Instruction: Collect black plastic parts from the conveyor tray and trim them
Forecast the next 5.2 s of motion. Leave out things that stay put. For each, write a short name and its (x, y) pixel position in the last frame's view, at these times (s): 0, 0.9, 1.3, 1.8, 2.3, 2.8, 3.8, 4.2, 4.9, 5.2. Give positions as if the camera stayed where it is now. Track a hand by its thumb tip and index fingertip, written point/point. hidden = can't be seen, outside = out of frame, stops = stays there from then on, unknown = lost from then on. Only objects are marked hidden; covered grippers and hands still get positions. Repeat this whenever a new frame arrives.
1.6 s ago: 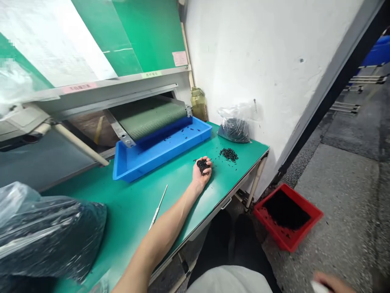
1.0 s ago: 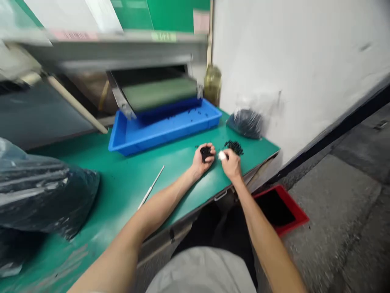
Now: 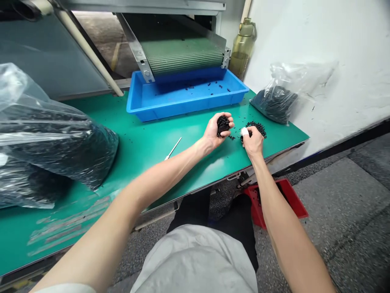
handful of black plastic parts: (223, 125) (208, 148) (209, 149) (201, 142) (204, 144) (198, 132) stops
small bunch of black plastic parts: (247, 135) (241, 136) hidden hidden hidden (223, 139) stops
left hand: (224, 114)/(226, 116) (210, 140)/(210, 143) (213, 141)/(213, 144) (199, 129)/(205, 124) (199, 146)/(208, 145) (189, 136)/(196, 133) (194, 140)/(194, 149) (195, 138)/(196, 142) (195, 134)/(199, 141) (197, 134)/(199, 139)
right hand: (243, 129)/(243, 132) (237, 135)/(233, 132) (234, 138)/(227, 133) (225, 132)/(216, 127) (221, 132)/(214, 127) (223, 130)/(219, 127) (198, 151)/(193, 150) (220, 132)/(216, 133) (205, 144)/(195, 139) (204, 140)/(197, 139)

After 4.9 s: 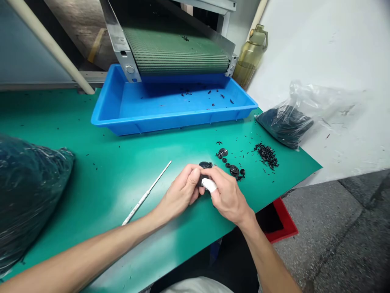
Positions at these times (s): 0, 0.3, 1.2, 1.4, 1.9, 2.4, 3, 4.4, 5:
stack of round black plastic discs: (199, 181) (200, 179) (196, 176) (193, 175) (185, 174) (188, 172) (196, 175) (189, 176) (196, 181)
left hand: (201, 169)/(204, 175) (202, 169)/(204, 171) (199, 165)/(202, 167) (202, 167)/(203, 168) (191, 165)/(187, 163) (202, 164)/(199, 169) (202, 166)/(201, 173) (198, 163)/(197, 162) (208, 173)/(208, 170)
right hand: (214, 182)/(199, 175) (212, 174)/(201, 173) (222, 158)/(219, 161) (222, 157)/(216, 156) (212, 165)/(202, 167) (205, 162)/(201, 162) (219, 171)/(210, 166) (244, 170)/(235, 165) (230, 170)/(219, 163)

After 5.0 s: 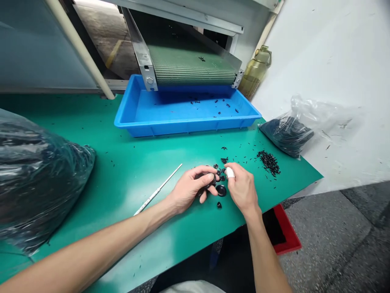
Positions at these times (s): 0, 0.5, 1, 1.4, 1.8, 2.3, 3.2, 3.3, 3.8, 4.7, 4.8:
stack of round black plastic discs: (204, 181) (194, 180) (198, 183) (201, 185) (204, 187) (213, 192) (197, 190) (196, 191) (189, 194) (202, 197) (201, 193)
left hand: (215, 174)/(214, 171) (204, 165)/(206, 166) (221, 191)/(215, 197) (217, 187)/(215, 196) (217, 186)/(215, 188) (218, 183)/(216, 186) (209, 179)/(203, 178) (207, 181)/(203, 178) (199, 176)/(202, 185) (207, 192)/(208, 192) (202, 185)/(205, 184)
right hand: (234, 173)/(225, 166) (232, 191)/(227, 188) (238, 179)/(232, 177) (226, 183)/(221, 179) (221, 192)/(214, 187) (216, 192)/(215, 187) (244, 188)/(235, 181) (243, 188)/(232, 180) (243, 174)/(236, 167) (211, 190)/(207, 188) (214, 191)/(209, 186)

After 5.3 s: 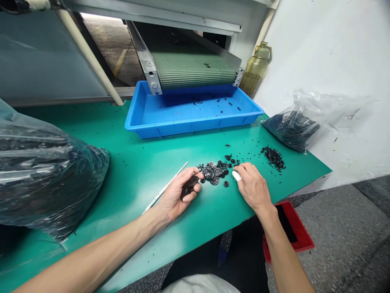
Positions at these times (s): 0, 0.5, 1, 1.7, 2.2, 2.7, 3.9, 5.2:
stack of round black plastic discs: (190, 186) (191, 188) (199, 187) (204, 188) (195, 195) (192, 186) (205, 196) (198, 186)
left hand: (195, 169)/(196, 173) (196, 168)/(200, 172) (208, 175)/(207, 184) (211, 179)/(209, 190) (205, 184)/(200, 191) (197, 174)/(201, 176) (210, 183)/(208, 198) (213, 187)/(209, 184)
right hand: (241, 175)/(231, 172) (228, 173)/(214, 170) (217, 181)/(209, 172) (217, 188)/(213, 178) (207, 188)/(201, 190) (225, 181)/(219, 175) (211, 185)/(210, 190) (211, 182)/(203, 184)

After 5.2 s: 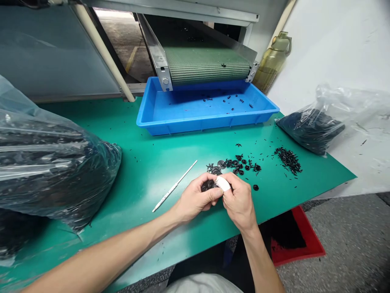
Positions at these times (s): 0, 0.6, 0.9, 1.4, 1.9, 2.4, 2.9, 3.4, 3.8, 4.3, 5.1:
stack of round black plastic discs: (208, 186) (211, 187) (210, 187) (211, 188) (195, 183) (208, 191) (210, 192) (212, 191) (215, 189) (196, 180) (204, 185)
left hand: (225, 189)/(220, 185) (225, 189)/(217, 188) (224, 187)/(218, 188) (225, 190)/(222, 187) (203, 172)/(205, 166) (217, 174)/(215, 180) (225, 186)/(221, 194) (223, 185)/(220, 195) (219, 181)/(216, 190) (202, 161)/(204, 169) (214, 173)/(214, 179)
right hand: (222, 182)/(214, 184) (220, 199)/(219, 191) (221, 193)/(220, 191) (232, 182)/(226, 179) (227, 181)/(223, 172) (233, 185)/(223, 184) (232, 196)/(225, 192) (222, 191)/(219, 190) (226, 176)/(221, 179) (231, 177)/(221, 177) (220, 171)/(217, 174)

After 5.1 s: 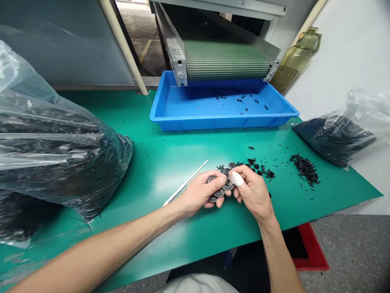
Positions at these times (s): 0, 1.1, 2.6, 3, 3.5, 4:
stack of round black plastic discs: (216, 188) (217, 188) (215, 189) (219, 172) outside hidden
left hand: (227, 177)/(226, 183) (230, 181)/(229, 185) (233, 179)/(228, 172) (239, 159)/(228, 160) outside outside/(379, 109)
right hand: (232, 175)/(229, 177) (229, 177)/(228, 181) (237, 173)/(231, 174) (245, 177)/(238, 169) (229, 183)/(228, 176) (233, 188)/(231, 176)

